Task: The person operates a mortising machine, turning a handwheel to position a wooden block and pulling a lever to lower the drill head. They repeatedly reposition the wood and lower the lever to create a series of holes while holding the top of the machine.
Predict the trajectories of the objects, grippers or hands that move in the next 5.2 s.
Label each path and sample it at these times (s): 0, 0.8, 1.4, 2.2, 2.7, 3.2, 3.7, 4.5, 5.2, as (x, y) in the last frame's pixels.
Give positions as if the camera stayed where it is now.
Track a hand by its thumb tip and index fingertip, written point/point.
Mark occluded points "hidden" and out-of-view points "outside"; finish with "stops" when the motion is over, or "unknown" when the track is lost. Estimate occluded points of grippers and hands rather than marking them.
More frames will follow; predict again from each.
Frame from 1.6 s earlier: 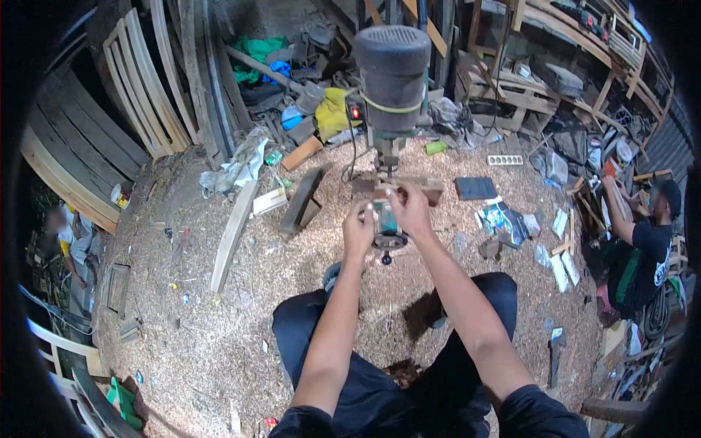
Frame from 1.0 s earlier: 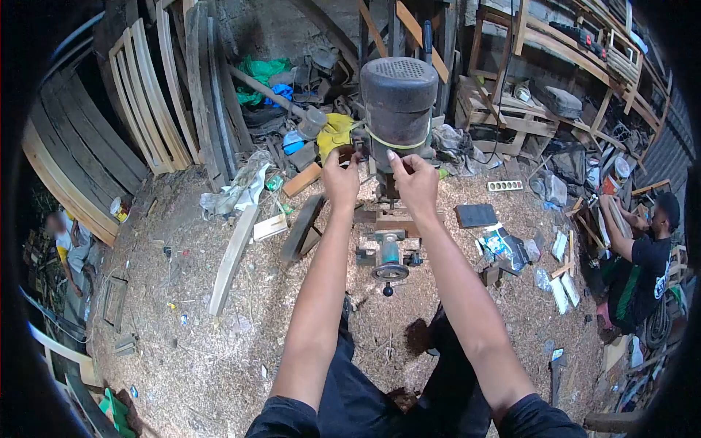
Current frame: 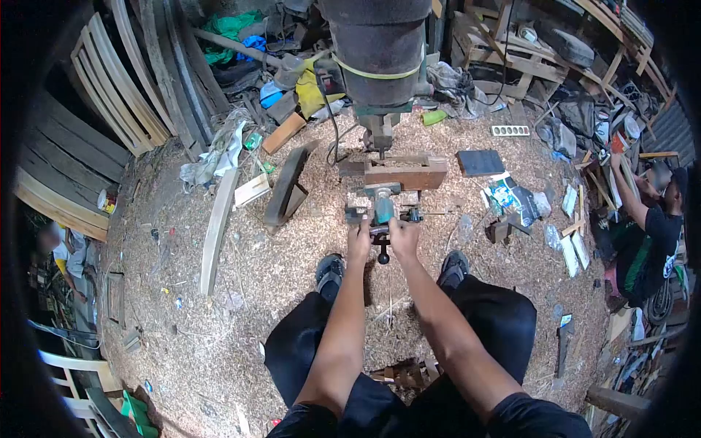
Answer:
left hand: (364, 217)/(374, 229) (371, 218)/(374, 230) (364, 211)/(371, 225) (377, 212)/(375, 226) (388, 211)/(384, 225) (352, 202)/(376, 193) (365, 215)/(369, 212) (346, 221)/(361, 212) (348, 227)/(366, 224)
right hand: (391, 217)/(392, 231) (404, 221)/(394, 231) (396, 218)/(397, 231) (405, 227)/(399, 229) (408, 228)/(397, 232) (409, 238)/(415, 241) (407, 226)/(414, 227) (411, 220)/(417, 224) (394, 233)/(407, 233)

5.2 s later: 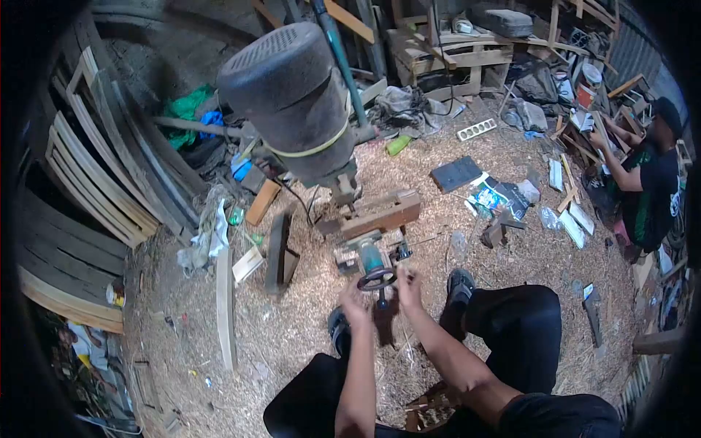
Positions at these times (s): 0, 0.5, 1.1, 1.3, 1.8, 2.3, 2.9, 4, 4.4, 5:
left hand: (339, 286)/(357, 276) (349, 281)/(359, 276) (361, 273)/(360, 275) (351, 278)/(371, 274) (351, 270)/(359, 269) (362, 272)/(355, 264) (365, 271)/(356, 268) (364, 271)/(362, 267) (349, 280)/(343, 278) (350, 278)/(355, 276)
right hand: (386, 276)/(400, 271) (391, 264)/(401, 264) (391, 258)/(389, 271) (380, 262)/(390, 264) (385, 262)/(390, 260) (394, 259)/(385, 266) (388, 257)/(392, 256) (379, 265)/(389, 270) (381, 265)/(395, 264) (396, 264)/(392, 261)

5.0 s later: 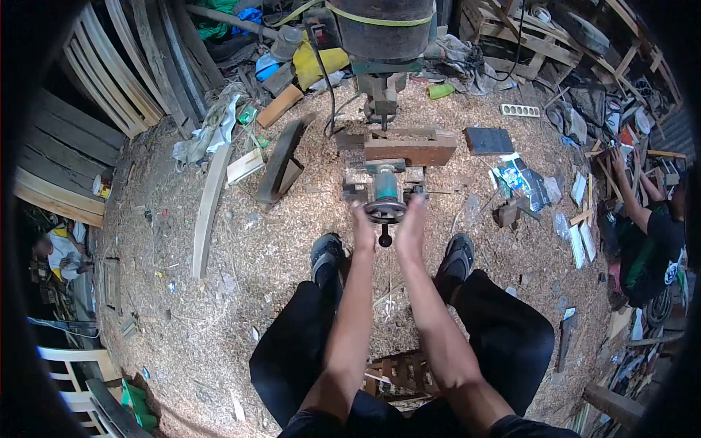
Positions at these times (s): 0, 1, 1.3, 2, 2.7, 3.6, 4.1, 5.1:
left hand: (357, 202)/(361, 203) (358, 196)/(358, 193) (367, 183)/(361, 177) (384, 178)/(380, 186) (358, 192)/(366, 208) (386, 190)/(382, 201) (362, 201)/(371, 212) (375, 191)/(376, 198)
right hand: (417, 200)/(410, 197) (415, 192)/(402, 193) (408, 195)/(404, 197) (417, 191)/(400, 201) (404, 189)/(397, 206) (415, 199)/(398, 204) (398, 196)/(395, 205) (422, 197)/(415, 203)

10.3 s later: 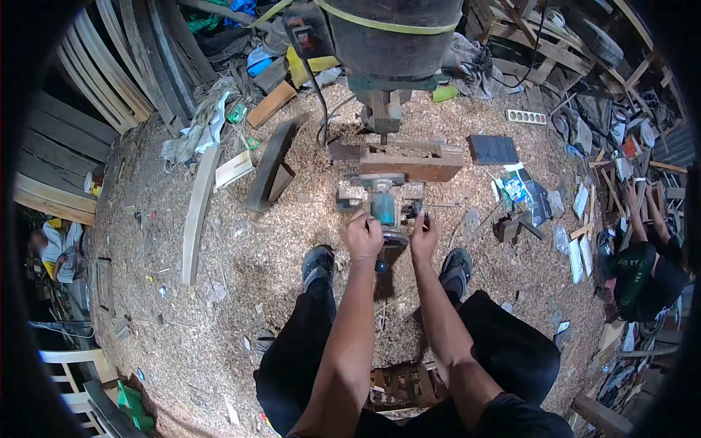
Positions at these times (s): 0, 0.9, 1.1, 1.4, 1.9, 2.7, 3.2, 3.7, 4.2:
right hand: (422, 212)/(417, 214) (419, 214)/(411, 226) (431, 215)/(405, 221) (412, 214)/(419, 216) (416, 218)/(421, 218) (416, 218)/(425, 212) (419, 215)/(415, 219) (422, 216)/(427, 212) (431, 210)/(421, 213)

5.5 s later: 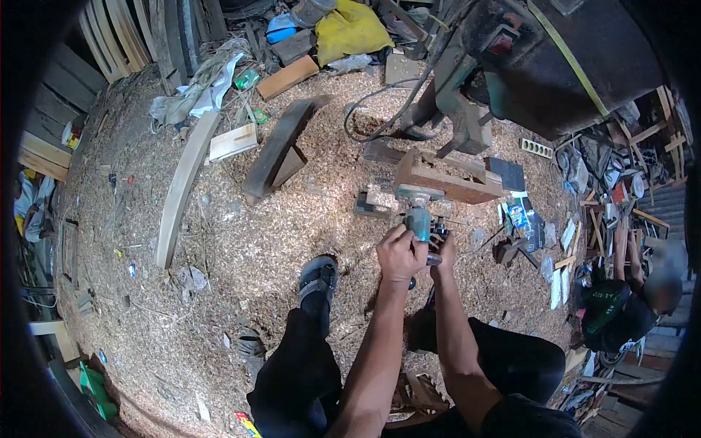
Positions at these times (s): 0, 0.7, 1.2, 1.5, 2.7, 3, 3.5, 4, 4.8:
left hand: (415, 238)/(411, 241) (416, 238)/(411, 240) (414, 238)/(412, 240) (415, 238)/(413, 241) (416, 239)/(411, 245) (415, 238)/(412, 244) (411, 240)/(409, 246) (412, 241)/(409, 248) (399, 243)/(401, 243)
right hand: (452, 231)/(434, 232) (455, 232)/(434, 234) (439, 229)/(424, 229) (439, 234)/(438, 233) (445, 229)/(439, 236) (447, 230)/(437, 240) (436, 231)/(441, 232) (431, 243)/(428, 242) (421, 271)/(411, 278)

